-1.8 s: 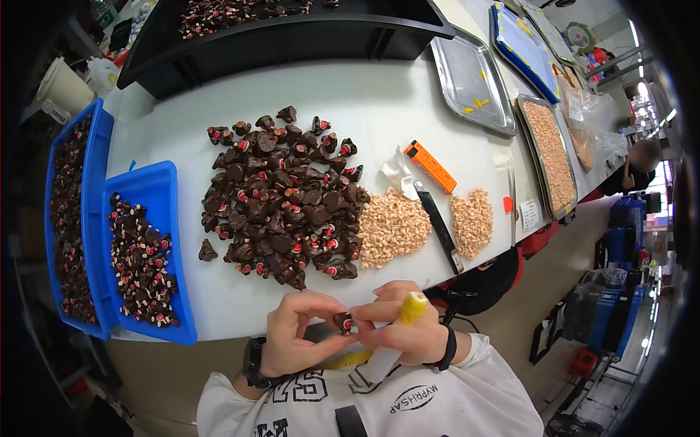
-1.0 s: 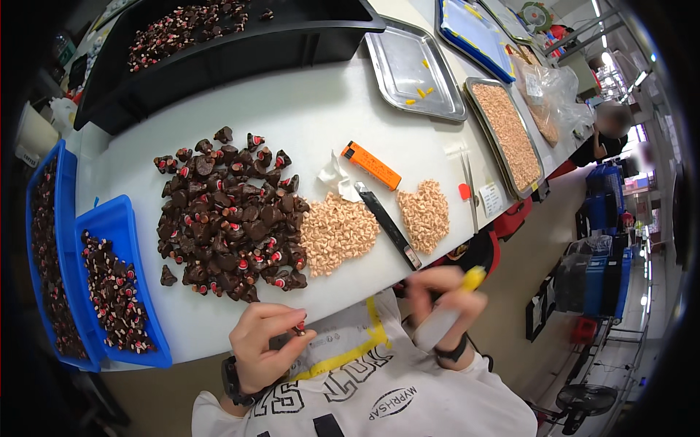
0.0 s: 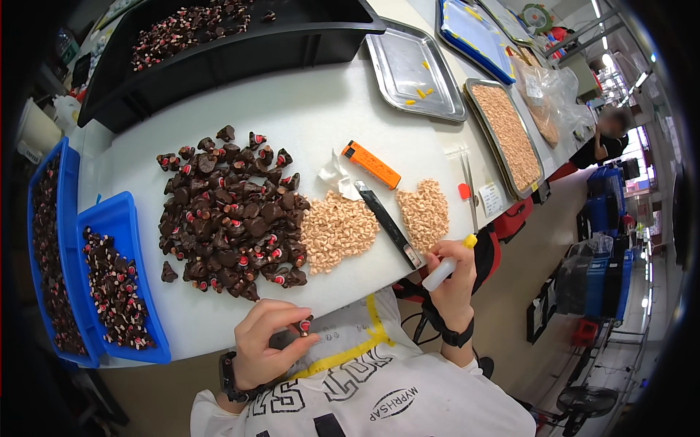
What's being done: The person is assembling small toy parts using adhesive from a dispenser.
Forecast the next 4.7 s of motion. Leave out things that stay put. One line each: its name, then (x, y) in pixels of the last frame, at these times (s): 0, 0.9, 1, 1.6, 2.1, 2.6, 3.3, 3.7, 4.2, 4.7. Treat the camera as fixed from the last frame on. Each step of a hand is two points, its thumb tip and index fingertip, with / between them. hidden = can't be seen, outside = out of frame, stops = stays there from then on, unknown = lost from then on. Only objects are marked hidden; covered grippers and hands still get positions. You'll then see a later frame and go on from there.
glue bottle with yellow cap: (446, 267) (344, 340) (345, 339) (341, 333) (350, 343) (368, 347) (380, 354) (381, 367) (366, 360) (369, 354)
brown toy figurine with red mouth: (304, 324) (294, 326) (295, 327) (294, 329) (298, 330) (273, 342) hidden hidden hidden hidden
brown toy figurine with red mouth: (168, 273) (168, 273) (168, 273) (168, 273) (168, 273) (168, 273) (188, 293) (219, 307) (271, 326) (258, 337)
left hand: (316, 336)/(305, 311) (294, 335)/(286, 329) (294, 334)/(288, 332) (299, 337)/(290, 325) (305, 341)/(282, 311) (270, 339)/(258, 325) (193, 304)/(180, 273) (292, 325)/(281, 314) (291, 336)/(268, 319) (286, 332)/(267, 316)
right hand: (431, 252)/(445, 251) (301, 337)/(322, 336) (304, 340)/(319, 336) (304, 328)/(322, 322) (318, 333)/(330, 340) (322, 346)/(351, 342) (336, 358)/(345, 347) (339, 388)/(351, 356) (337, 389)/(329, 351) (359, 396)/(339, 345)

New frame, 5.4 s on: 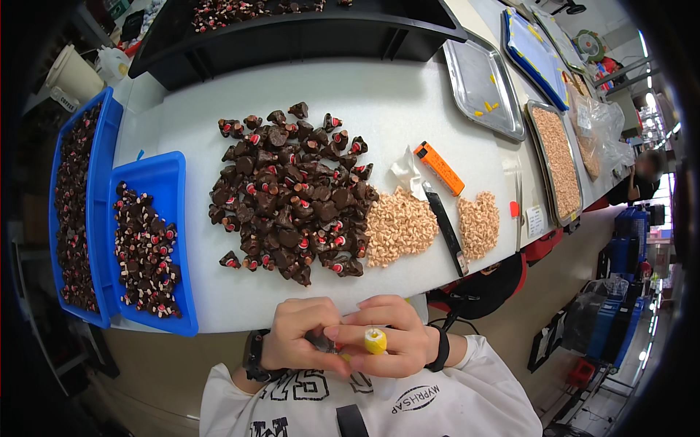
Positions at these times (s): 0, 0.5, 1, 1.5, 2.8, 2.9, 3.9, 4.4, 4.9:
glue bottle with yellow cap: (378, 350) (424, 348) (424, 343) (424, 345) (408, 285) (405, 283) (413, 324) (406, 321) (406, 321)
brown toy figurine with red mouth: (323, 342) (335, 319) (340, 326) (340, 327) (333, 317) (333, 318) (357, 340) (361, 338) (361, 336)
tiny beige toy part: hidden hidden hidden hidden hidden hidden (360, 310) (365, 292) (365, 281)
left hand: (349, 374)/(342, 332) (338, 340)/(328, 300) (336, 346)/(333, 310) (337, 344)/(333, 310) (333, 339)/(320, 306) (334, 339)/(321, 306) (354, 360)/(364, 300) (357, 354)/(366, 287) (357, 353)/(363, 284)
right hand: (342, 356)/(354, 357) (425, 394)/(387, 332) (439, 362)/(376, 332) (432, 360)/(380, 342) (388, 275)/(398, 269) (388, 274)/(397, 267) (365, 314)/(390, 303) (364, 316)/(383, 306) (374, 300)/(392, 303)

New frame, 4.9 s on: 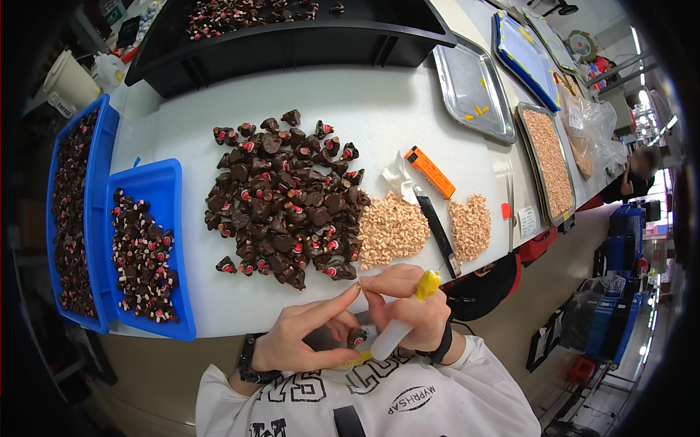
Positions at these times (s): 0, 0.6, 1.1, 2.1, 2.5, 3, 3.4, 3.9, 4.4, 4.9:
glue bottle with yellow cap: (400, 322) (395, 341) (410, 331) (470, 281) (430, 331) (383, 334) (388, 332) (400, 340) (390, 333) (396, 340)
brown toy figurine with red mouth: (357, 338) (344, 319) (335, 311) (345, 322) (351, 334) (350, 337) (352, 330) (341, 322) (345, 321) (352, 324)
tiny beige toy part: (359, 284) (349, 311) (339, 306) hidden hidden hidden hidden hidden hidden hidden
tiny beige toy part: hidden hidden hidden hidden hidden hidden (352, 310) (356, 327) (349, 325) (358, 328)
left hand: (353, 355)/(357, 287) (352, 335)/(339, 306) (346, 329)/(330, 293) (350, 335)/(352, 308) (351, 349)/(364, 305) (350, 352)/(361, 319) (351, 346)/(359, 314) (348, 336)/(335, 315) (341, 328)/(343, 317) (345, 334)/(348, 320)
right hand: (368, 303)/(386, 305) (365, 319)/(381, 330) (381, 331)/(398, 333) (462, 268)/(471, 267) (399, 337)/(406, 332) (365, 335)/(363, 325) (358, 327)/(366, 324) (363, 336)/(373, 337) (355, 336)/(369, 333) (357, 340)/(380, 336)

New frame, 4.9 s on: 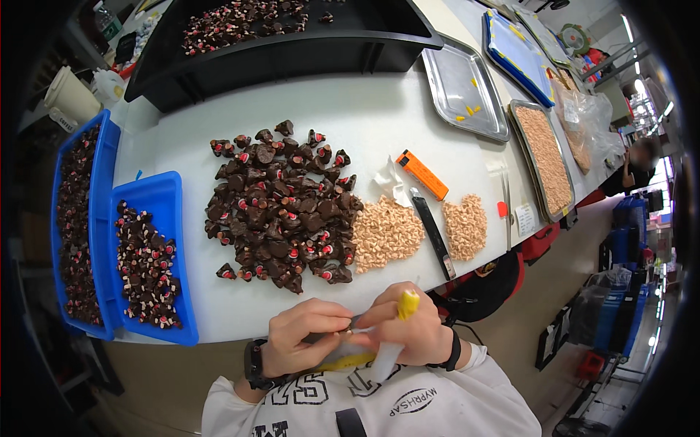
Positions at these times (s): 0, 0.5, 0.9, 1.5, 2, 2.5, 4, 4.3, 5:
glue bottle with yellow cap: (394, 341) (423, 353) (419, 345) (411, 355) (418, 344) (413, 344) (413, 346) (418, 347) (412, 349)
brown toy figurine with red mouth: (225, 271) (225, 271) (231, 287) (328, 313) (334, 320) (335, 326) (332, 324) stops
left hand: (343, 336)/(345, 322) (169, 293)/(137, 263) (241, 289)/(232, 269) (336, 327)/(331, 297) (335, 338)/(330, 300) (333, 343)/(331, 307) (333, 342)/(326, 309) (331, 342)/(323, 308) (327, 344)/(320, 311)
right hand: (355, 342)/(378, 337) (377, 347)/(391, 346) (380, 333)/(390, 340) (374, 375)/(374, 336) (419, 392)/(373, 329) (431, 363)/(365, 328) (421, 360)/(368, 333) (431, 359)/(374, 335) (420, 369)/(370, 334)

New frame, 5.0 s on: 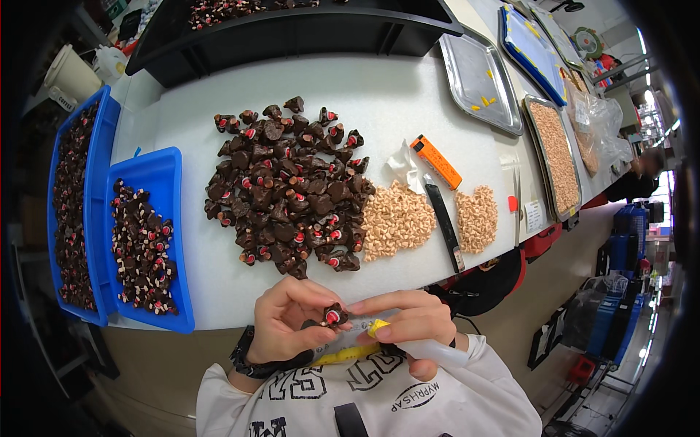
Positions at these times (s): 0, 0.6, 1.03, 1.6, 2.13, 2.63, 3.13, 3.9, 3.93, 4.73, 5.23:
glue bottle with yellow cap: (422, 345) (435, 337) (454, 267) (443, 259) (443, 261) (401, 335) (412, 333) (393, 327) (393, 326) (422, 350) (497, 272)
brown toy figurine with red mouth: (334, 316) (338, 313) (339, 315) (343, 316) (345, 315) (361, 337) (351, 320) (341, 309) (341, 309) (333, 325) (333, 322)
tiny beige toy part: hidden hidden hidden hidden hidden hidden (367, 321) (345, 321) (345, 321) hidden hidden
left hand: (331, 336)/(324, 302) (336, 332)/(331, 299) (338, 332)/(336, 300) (341, 331)/(339, 299) (344, 333)/(342, 298) (356, 352)/(372, 303) (350, 336)/(356, 303) (344, 317)/(347, 308) (344, 317)/(347, 309) (347, 330)/(338, 323) (349, 329)/(335, 312)
right hand: (430, 367)/(378, 328) (398, 338)/(412, 319) (433, 255)/(449, 243) (429, 250)/(439, 240) (430, 254)/(438, 243) (370, 328)/(373, 322) (371, 337)/(376, 328) (354, 322)/(373, 315) (355, 322)/(372, 314) (388, 357)/(404, 354) (484, 259)/(499, 255)

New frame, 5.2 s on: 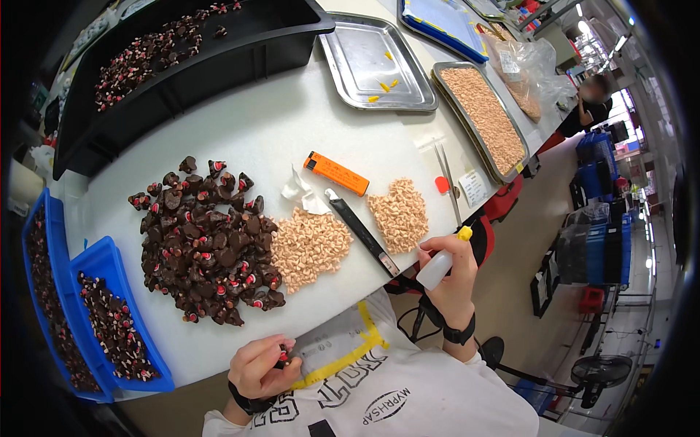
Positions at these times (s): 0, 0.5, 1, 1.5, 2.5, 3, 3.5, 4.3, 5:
glue bottle with yellow cap: (441, 262) (369, 345) (341, 351) (344, 349) (334, 348) (386, 344) (410, 304) (405, 272) (405, 275)
brown toy figurine with red mouth: (281, 355) (293, 357) (302, 350) (303, 352) (297, 340) (277, 372) hidden hidden hidden
black utility knife: (363, 233) (363, 233) (363, 233) (363, 233) (363, 233) (365, 235) (361, 224) (382, 215) (369, 222)
left hand: (301, 357)/(277, 347) (307, 350)/(294, 331) (322, 357)/(303, 332) (320, 360)/(302, 337) (311, 351)/(289, 330) (276, 370)/(258, 347) unknown
right hand: (424, 251)/(436, 245) (347, 351)/(344, 341) (311, 350)/(309, 347) (321, 350)/(310, 349) (328, 347)/(303, 336) (346, 353)/(347, 337) (375, 285)/(393, 281) (384, 266)/(401, 255) (387, 267)/(399, 255)

